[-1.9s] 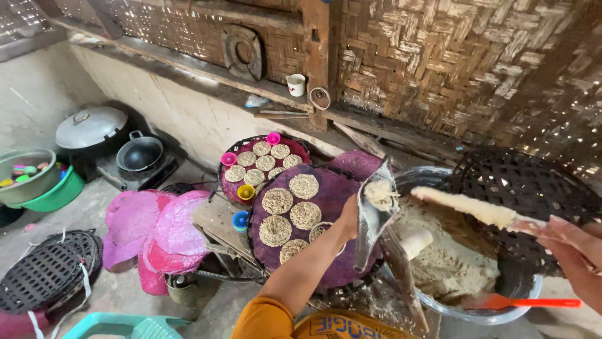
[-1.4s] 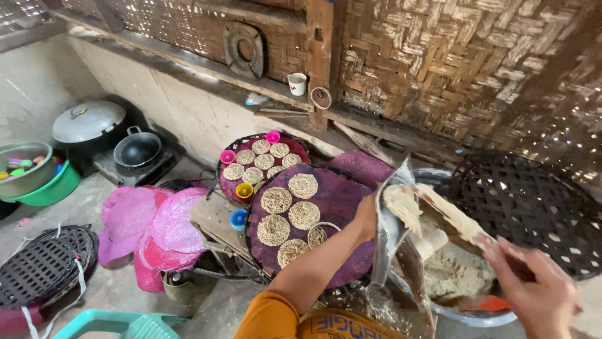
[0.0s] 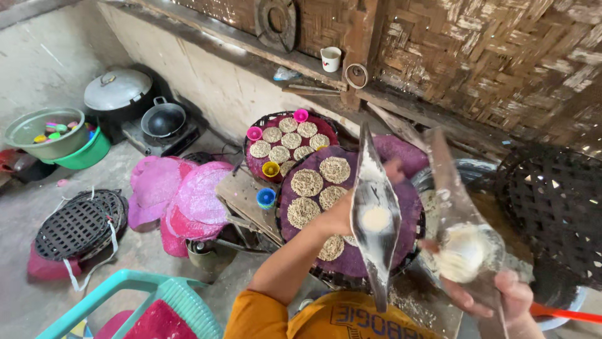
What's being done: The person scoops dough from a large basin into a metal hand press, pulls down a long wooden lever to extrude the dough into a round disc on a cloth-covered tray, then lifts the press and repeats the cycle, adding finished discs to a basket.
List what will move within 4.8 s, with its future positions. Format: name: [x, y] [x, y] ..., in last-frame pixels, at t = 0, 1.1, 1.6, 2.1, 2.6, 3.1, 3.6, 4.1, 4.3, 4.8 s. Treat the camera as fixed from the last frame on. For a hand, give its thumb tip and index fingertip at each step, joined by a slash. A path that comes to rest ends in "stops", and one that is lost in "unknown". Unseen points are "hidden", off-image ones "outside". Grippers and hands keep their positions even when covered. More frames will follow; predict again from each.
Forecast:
dough press barrel with handles: [375, 218] [360, 211] [368, 221] [386, 216] [370, 212] [387, 232] [375, 226] [378, 206] [369, 211] [381, 223]
wooden press plunger with handles: [466, 247] [387, 199] [455, 201] [428, 193] [396, 196] [416, 221] [399, 217] [404, 191] [390, 194] [409, 212]
left hand: [384, 233]/[396, 193] [366, 225]/[367, 196] [321, 164]/[359, 88] [373, 154]/[377, 111] [327, 128]/[347, 126] [344, 143]/[361, 146] [329, 138]/[350, 140] [321, 117]/[356, 106] [316, 123]/[349, 115] [325, 132]/[363, 127]
right hand: [508, 262]/[442, 235] [388, 250]/[410, 193] [457, 260]/[408, 258] [469, 248]/[421, 241] [434, 242]/[411, 236] [456, 271]/[435, 279] [434, 259]/[418, 249] [445, 230]/[427, 234] [429, 234]/[416, 240] [447, 249]/[430, 254]

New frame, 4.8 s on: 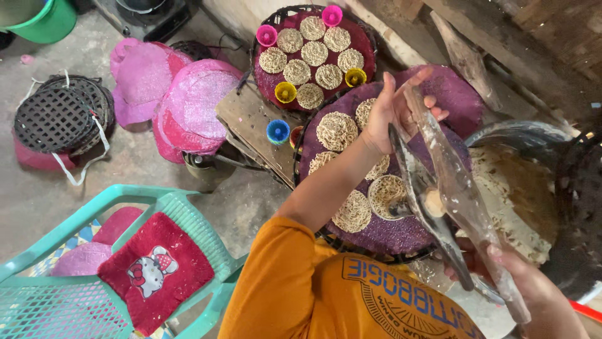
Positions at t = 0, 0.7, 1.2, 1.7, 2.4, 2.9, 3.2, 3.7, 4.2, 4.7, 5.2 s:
dough press barrel with handles: [420, 200] [307, 208] [295, 214] [289, 213] [288, 212] [294, 216] [301, 220] [400, 201] [420, 246] [394, 225] [415, 231]
wooden press plunger with handles: [461, 196] [271, 191] [252, 197] [246, 200] [241, 196] [248, 200] [257, 205] [442, 200] [461, 239] [425, 222] [445, 232]
white ring mold: [389, 197] [389, 197] [389, 197] [391, 201] [433, 213] [387, 244] stops
woven tray with purple cloth: [382, 171] [382, 171] [382, 171] [382, 171] [382, 171] [381, 175] [374, 176] [382, 188] stops
left hand: [381, 70]/[434, 67] [293, 183]/[298, 145] [274, 180]/[283, 149] [281, 176]/[282, 150] [305, 195]/[288, 162] [302, 194]/[302, 169] [308, 197]/[301, 163] [400, 215]/[393, 180] [372, 118]/[421, 113] [340, 107]/[387, 92] [376, 113]/[416, 109]
right hand: [491, 244]/[459, 231] [392, 216]/[401, 176] [405, 196]/[409, 171] [404, 191]/[410, 188] [445, 205]/[453, 200] [458, 191]/[455, 201] [438, 229]/[430, 229] [486, 292]/[432, 258] [496, 272]/[454, 274] [459, 250]/[434, 262] [479, 270]/[468, 285]

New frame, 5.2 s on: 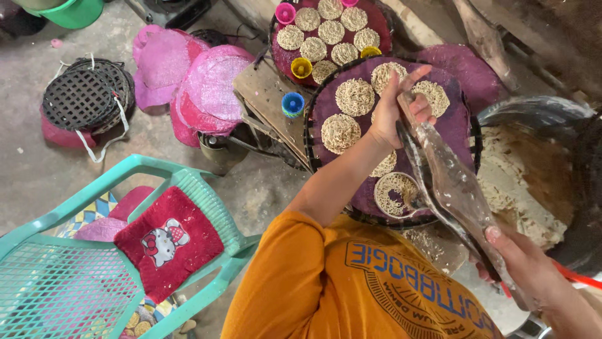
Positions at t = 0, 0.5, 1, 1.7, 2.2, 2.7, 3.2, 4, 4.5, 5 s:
dough press barrel with handles: [425, 188] [411, 185] [411, 163] [306, 171] [302, 169] [437, 118] [443, 143] [376, 135] [374, 152] [367, 161]
wooden press plunger with handles: [456, 188] [435, 188] [439, 152] [275, 155] [270, 155] [469, 121] outside [484, 170] [471, 184] [464, 190]
wooden dough spatula: [535, 250] [535, 250] [535, 250] [535, 250] [535, 250] [535, 250] [535, 250] [522, 243] [507, 240] [503, 211]
white ring mold: [398, 195] [398, 195] [398, 195] [395, 193] [417, 163] [423, 162] stops
left hand: [391, 67]/[431, 64] [371, 71]/[410, 73] [421, 184]/[425, 158] [327, 154]/[319, 145] [320, 148]/[310, 148] [436, 137]/[426, 111] [450, 179]/[445, 152] [410, 113]/[414, 114] [410, 174]/[408, 157] [402, 181]/[400, 160]
right hand: [489, 229]/[477, 247] [463, 231]/[457, 240] [467, 215]/[448, 208] [421, 190]/[427, 192] [436, 158]/[444, 160] [507, 107]/[557, 64] outside [504, 249]/[515, 244] [495, 225]/[499, 226] [500, 179]/[491, 187]

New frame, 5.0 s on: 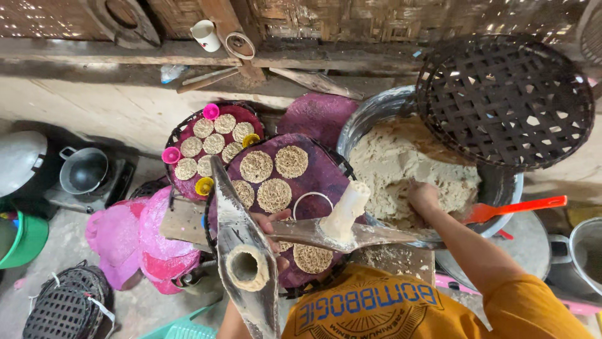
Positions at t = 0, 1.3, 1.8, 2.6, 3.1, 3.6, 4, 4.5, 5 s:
dough press barrel with handles: [245, 266] [404, 201] [370, 176] [390, 186] [396, 169] [374, 161] [376, 164] [282, 170] [319, 204]
wooden press plunger with handles: [339, 232] [427, 217] [400, 223] [409, 223] [432, 206] [414, 212] [413, 215] [388, 219] [409, 169]
wooden dough spatula: [419, 196] [466, 179] [470, 155] [432, 195] [429, 166] [429, 181] [438, 182] hidden hidden
left hand: [289, 258]/[272, 247] [401, 202]/[400, 177] [373, 172]/[362, 145] [381, 179]/[379, 160] [396, 151]/[391, 128] [386, 153]/[381, 134] [383, 166]/[373, 141] [313, 176]/[316, 163] [338, 218]/[333, 171]
right hand: [401, 171]/[403, 177] [508, 187]/[482, 154] [532, 160]/[525, 126] [477, 194]/[444, 181] [454, 183]/[453, 170] [455, 188]/[464, 180] [446, 189]/[454, 181] [454, 203]/[444, 188] [414, 207]/[417, 145]

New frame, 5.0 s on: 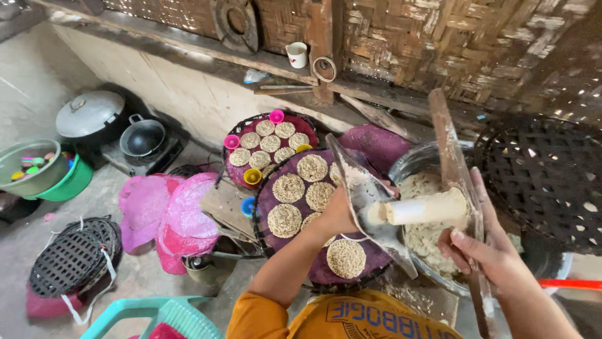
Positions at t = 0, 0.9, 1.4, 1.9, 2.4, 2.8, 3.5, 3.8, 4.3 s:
dough press barrel with handles: [369, 209] [359, 202] [381, 218] [375, 220] [371, 204] [367, 224] [377, 198] [306, 206] [283, 236]
wooden press plunger with handles: [461, 202] [401, 196] [422, 185] [402, 202] [394, 192] [389, 213] [404, 188] [323, 193] [255, 224]
left hand: [383, 226]/[390, 185] [366, 214]/[367, 181] [349, 156]/[349, 100] [307, 139]/[331, 132] [305, 126]/[322, 127] [300, 146]/[329, 140] [328, 166]/[354, 147] [340, 201]/[334, 183] [291, 215]/[280, 194]
right hand: [459, 236]/[472, 185] [422, 246]/[408, 226] [469, 216]/[418, 246] [432, 222]/[421, 242] [424, 220]/[423, 232] [420, 241]/[412, 236] [423, 219]/[415, 211] [367, 195]/[364, 196] [371, 214]/[379, 216]

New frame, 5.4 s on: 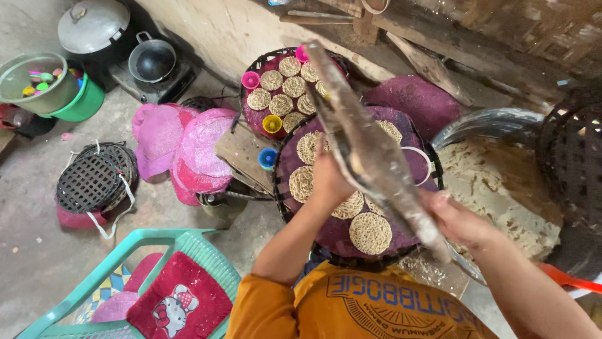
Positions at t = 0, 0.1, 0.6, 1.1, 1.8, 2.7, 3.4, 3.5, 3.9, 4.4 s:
dough press barrel with handles: [346, 160] [379, 154] [437, 158] [414, 152] [409, 163] [477, 235] [371, 175] [382, 187] [323, 204] [312, 192]
wooden press plunger with handles: [378, 155] [409, 147] [469, 147] [430, 140] [429, 157] [496, 223] [570, 228] [545, 227] [463, 203] [443, 189]
wooden dough spatula: [524, 280] [524, 280] [524, 280] [524, 280] [524, 280] [524, 280] [524, 280] [517, 271] [502, 252] [515, 243]
left hand: [375, 176]/[362, 145] [394, 173]/[382, 140] [373, 50]/[427, 34] [351, 48]/[392, 32] [352, 67]/[388, 63] [467, 233]/[465, 218] [434, 197]/[432, 166] [427, 209]/[426, 180] [373, 215]/[362, 196] [362, 200]/[347, 180]
right hand: [433, 191]/[401, 182] [441, 189]/[406, 199] [495, 163]/[465, 195] [453, 156]/[443, 182] [454, 176]/[447, 198] [495, 249]/[508, 241] outside outside [500, 262]/[509, 252] [504, 254]/[512, 239]

